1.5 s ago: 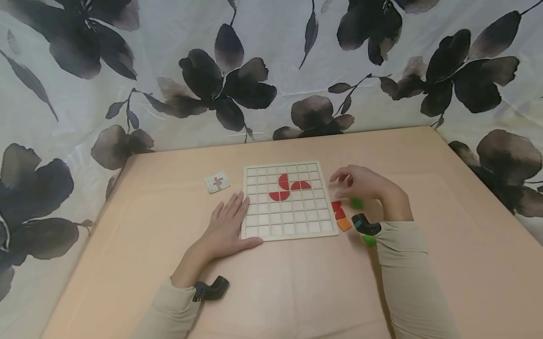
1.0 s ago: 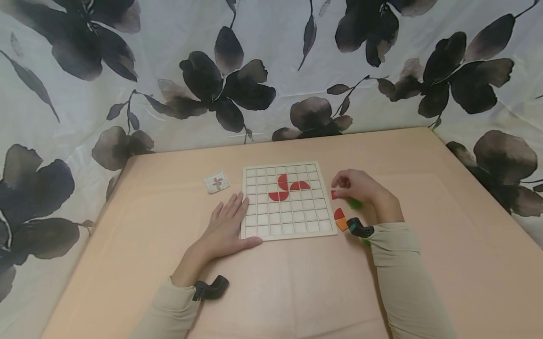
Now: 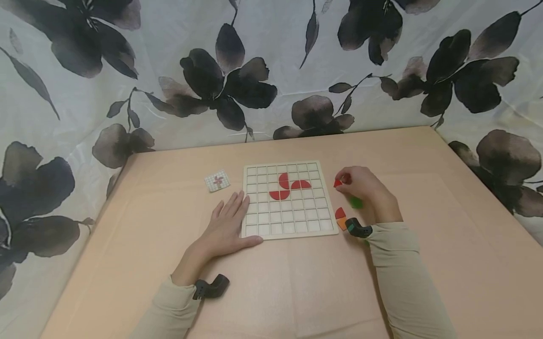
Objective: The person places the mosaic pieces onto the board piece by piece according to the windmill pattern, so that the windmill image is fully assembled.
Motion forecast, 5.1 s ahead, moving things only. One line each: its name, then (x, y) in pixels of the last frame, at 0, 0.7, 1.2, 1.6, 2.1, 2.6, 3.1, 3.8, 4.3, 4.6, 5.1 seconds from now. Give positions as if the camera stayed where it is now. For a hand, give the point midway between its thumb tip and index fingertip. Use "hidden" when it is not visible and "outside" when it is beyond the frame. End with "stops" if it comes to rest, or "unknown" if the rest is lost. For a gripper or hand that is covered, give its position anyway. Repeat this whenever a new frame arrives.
red quarter-circle mosaic piece: (338, 184) (311, 182) (291, 193) (294, 193) stops
red quarter-circle mosaic piece: (340, 213) (340, 213) (340, 213) (340, 213) (340, 213) (340, 213) (340, 213) (340, 213) (340, 213) (340, 213) (338, 200)
right hand: (336, 186) (308, 186) (289, 195) (291, 196) (291, 195) (292, 195) (293, 196) (294, 195) (309, 188) (340, 206) (338, 197)

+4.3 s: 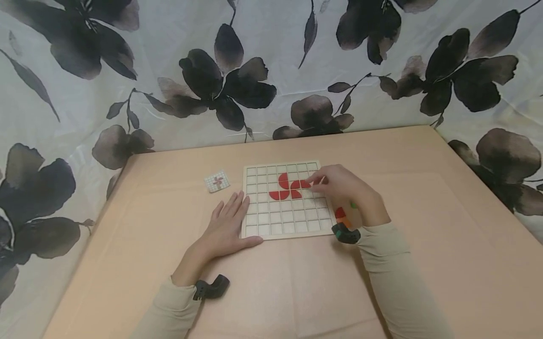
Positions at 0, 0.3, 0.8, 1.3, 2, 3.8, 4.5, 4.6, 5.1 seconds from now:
red quarter-circle mosaic piece: (339, 213) (339, 213) (338, 200) (337, 194) (321, 184) (296, 203) stops
green square mosaic piece: (353, 204) (353, 204) (353, 204) (353, 204) (353, 204) (353, 204) (353, 204) (353, 204) (349, 192)
right hand: (308, 188) (339, 206) (338, 197) (335, 196) (317, 187) (296, 203) (346, 196) (351, 199) (350, 194)

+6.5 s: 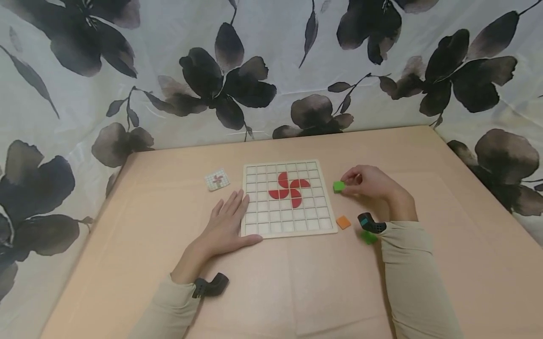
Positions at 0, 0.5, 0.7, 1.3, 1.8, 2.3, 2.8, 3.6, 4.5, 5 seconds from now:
green square mosaic piece: (339, 186) (322, 186) (317, 186) (299, 194) (289, 201) stops
right hand: (342, 187) (325, 186) (320, 188) (298, 196) (289, 202) (288, 204) (312, 175) (289, 204) (358, 187) (369, 237)

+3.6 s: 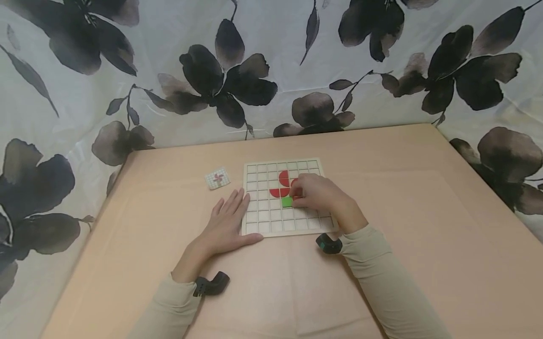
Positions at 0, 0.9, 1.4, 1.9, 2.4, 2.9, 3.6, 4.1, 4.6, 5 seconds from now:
green square mosaic piece: (371, 235) (371, 235) (371, 231) (354, 209) stops
orange square mosaic piece: (343, 221) (343, 221) (343, 221) (343, 221) (343, 217) (337, 201) (336, 200) (337, 195) (306, 202) (292, 207)
right hand: (290, 203) (359, 186) (371, 237) (352, 213) (344, 220) (338, 204) (339, 202) (341, 198) (311, 205) (295, 211)

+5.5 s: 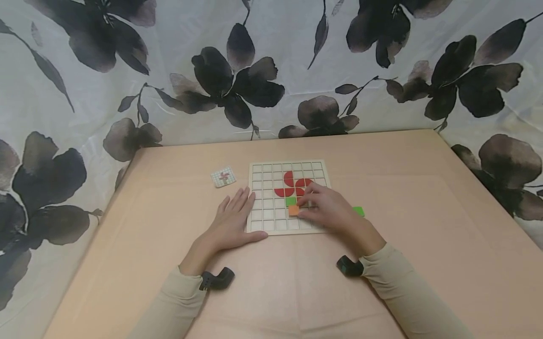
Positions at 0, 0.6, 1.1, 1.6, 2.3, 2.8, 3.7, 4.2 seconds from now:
green square mosaic piece: (359, 212) (359, 212) (359, 212) (358, 212) (358, 212) (357, 211) (302, 215) (293, 223)
right hand: (297, 213) (296, 214) (296, 214) (305, 209) (361, 211) (361, 213) (306, 218) (297, 225)

